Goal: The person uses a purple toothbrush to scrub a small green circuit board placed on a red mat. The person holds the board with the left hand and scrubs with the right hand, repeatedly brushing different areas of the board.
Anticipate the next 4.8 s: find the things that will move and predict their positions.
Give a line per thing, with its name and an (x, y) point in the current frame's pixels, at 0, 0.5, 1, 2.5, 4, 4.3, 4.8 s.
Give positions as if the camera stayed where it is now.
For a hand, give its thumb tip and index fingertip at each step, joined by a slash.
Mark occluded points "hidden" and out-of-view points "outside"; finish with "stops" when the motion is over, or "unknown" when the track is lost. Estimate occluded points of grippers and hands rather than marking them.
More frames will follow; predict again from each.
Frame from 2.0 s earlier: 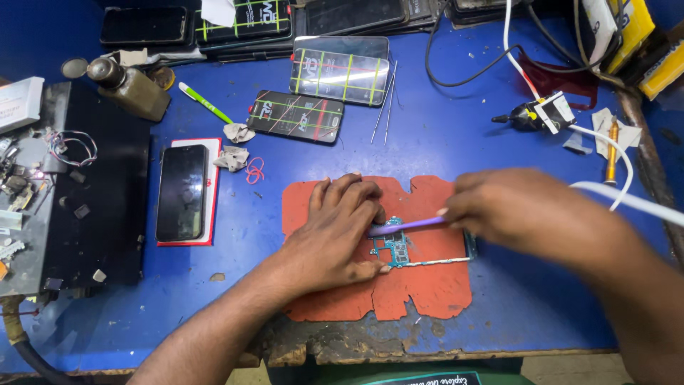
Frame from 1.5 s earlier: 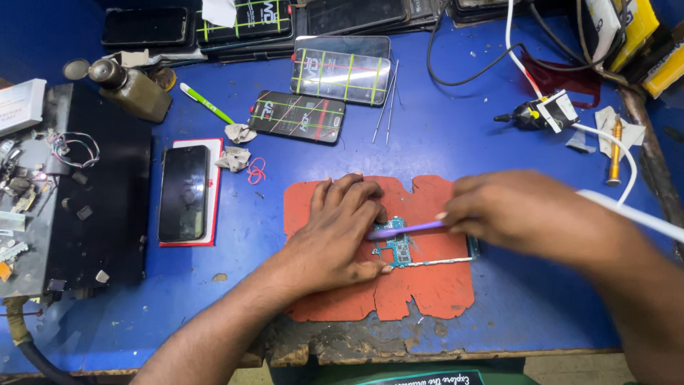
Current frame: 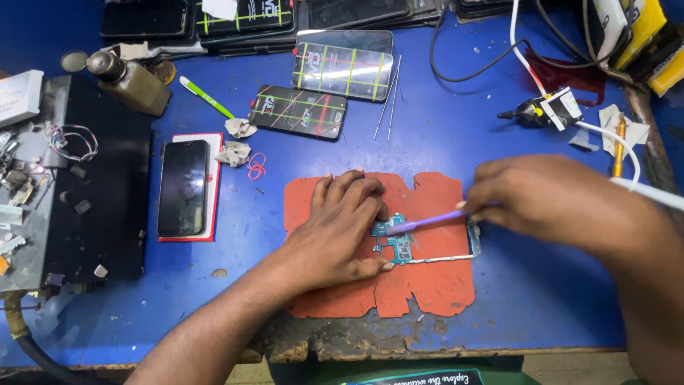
purple toothbrush: (436, 219) (420, 221) (427, 221) (434, 215) (417, 213) (422, 214) (405, 223)
right hand: (468, 228)/(455, 216) (458, 227)/(442, 216) (466, 232)/(453, 219) (470, 226)/(462, 211) (456, 225)/(432, 210) (462, 228)/(445, 214) (451, 229)/(434, 215)

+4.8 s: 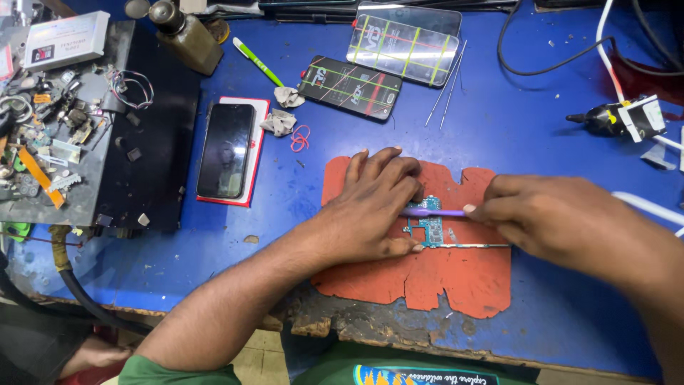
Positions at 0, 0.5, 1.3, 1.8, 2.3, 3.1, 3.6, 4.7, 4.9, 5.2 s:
purple toothbrush: (447, 213) (458, 209) (467, 207) (443, 214) (469, 209) (440, 218) (470, 216) (447, 220) (466, 216) (459, 219)
right hand: (497, 225)/(480, 209) (519, 225)/(498, 207) (511, 226)/(488, 210) (500, 231)/(487, 216) (509, 229)/(490, 216) (499, 239)/(475, 224) (512, 232)/(497, 218) (494, 235)/(471, 218) (509, 231)/(491, 218) (500, 234)/(474, 220)

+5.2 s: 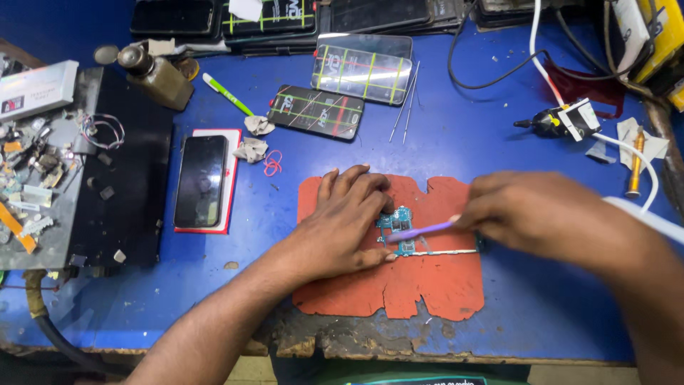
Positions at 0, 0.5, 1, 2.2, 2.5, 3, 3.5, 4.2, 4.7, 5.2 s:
purple toothbrush: (432, 229) (411, 235) (438, 222) (413, 217) (416, 217) (435, 210) (416, 219) (419, 220) (436, 212) (414, 222)
right hand: (470, 239)/(445, 228) (467, 247)/(446, 235) (470, 229)/(456, 215) (466, 229)/(446, 215) (475, 229)/(457, 217) (461, 231)/(456, 219) (453, 246)/(455, 224) (463, 248)/(449, 227) (460, 235)/(455, 215) (461, 246)/(450, 225)

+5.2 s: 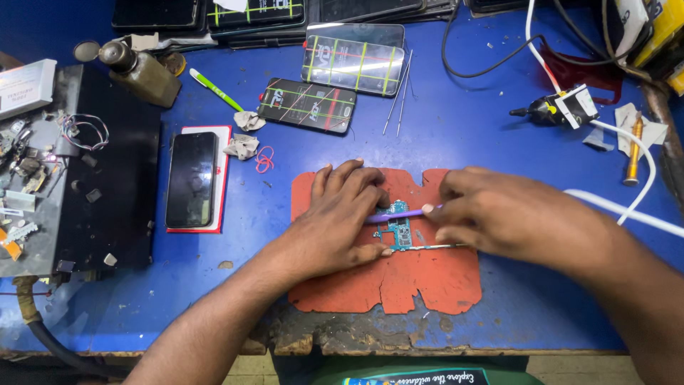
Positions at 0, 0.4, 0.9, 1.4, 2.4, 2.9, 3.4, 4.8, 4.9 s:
purple toothbrush: (408, 214) (421, 213) (422, 220) (425, 218) (420, 213) (413, 206) (413, 208) (425, 202) (434, 188)
right hand: (456, 237)/(444, 216) (457, 234)/(443, 219) (457, 234)/(457, 218) (465, 222)/(435, 211) (469, 219)/(429, 209) (469, 208)/(437, 197) (461, 216)/(434, 204) (471, 211)/(444, 200) (485, 192)/(465, 177)

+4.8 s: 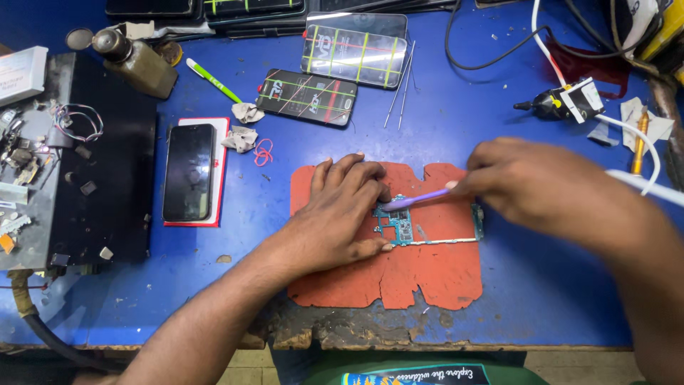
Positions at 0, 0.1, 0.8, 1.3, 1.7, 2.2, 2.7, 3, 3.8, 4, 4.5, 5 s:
purple toothbrush: (427, 196) (437, 182) (432, 172) (422, 210) (429, 203) (413, 221) (414, 217) (407, 233) (426, 207) (405, 239) (421, 196) (421, 192)
left hand: (382, 251)/(381, 193) (383, 251)/(382, 191) (384, 251)/(386, 187) (374, 254)/(393, 203) (370, 252)/(393, 204) (369, 252)/(394, 203) (369, 250)/(394, 204) (371, 249)/(394, 203) (369, 250)/(394, 204) (370, 251)/(396, 202) (371, 250)/(394, 204) (371, 251)/(390, 199)
right hand: (474, 205)/(447, 194) (489, 186)/(468, 171) (465, 168)/(461, 153) (446, 192)/(440, 185) (445, 190)/(440, 184) (454, 204)/(438, 193) (443, 196)/(429, 189) (459, 203)/(441, 201) (446, 194)/(436, 190) (438, 204)/(427, 205) (447, 179)/(443, 176) (449, 179)/(439, 174)

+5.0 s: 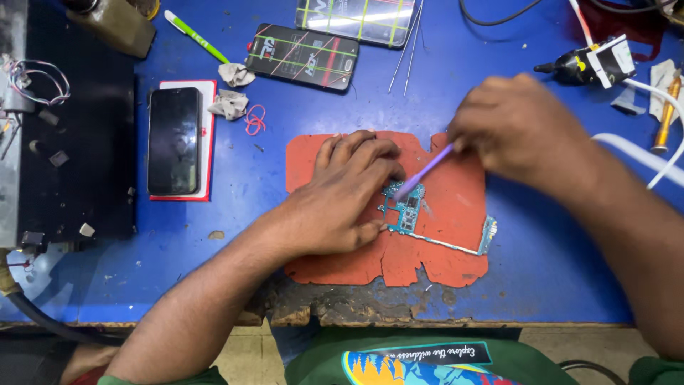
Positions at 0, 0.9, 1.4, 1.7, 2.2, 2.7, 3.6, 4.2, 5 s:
purple toothbrush: (430, 167) (421, 198) (437, 181) (440, 179) (472, 118) (458, 129) (432, 169) (428, 169) (413, 177)
left hand: (374, 229)/(397, 174) (379, 232)/(394, 180) (374, 229)/(391, 178) (377, 230)/(394, 178) (382, 232)/(396, 176) (390, 243)/(389, 177) (388, 230)/(379, 170) stops
right hand: (461, 153)/(451, 147) (479, 168)/(456, 166) (462, 162)/(458, 160) (459, 156)/(452, 155) (500, 109)/(504, 99) (482, 126)/(489, 107) (467, 177)/(458, 163) (469, 178)/(458, 164) (469, 180)/(452, 172)

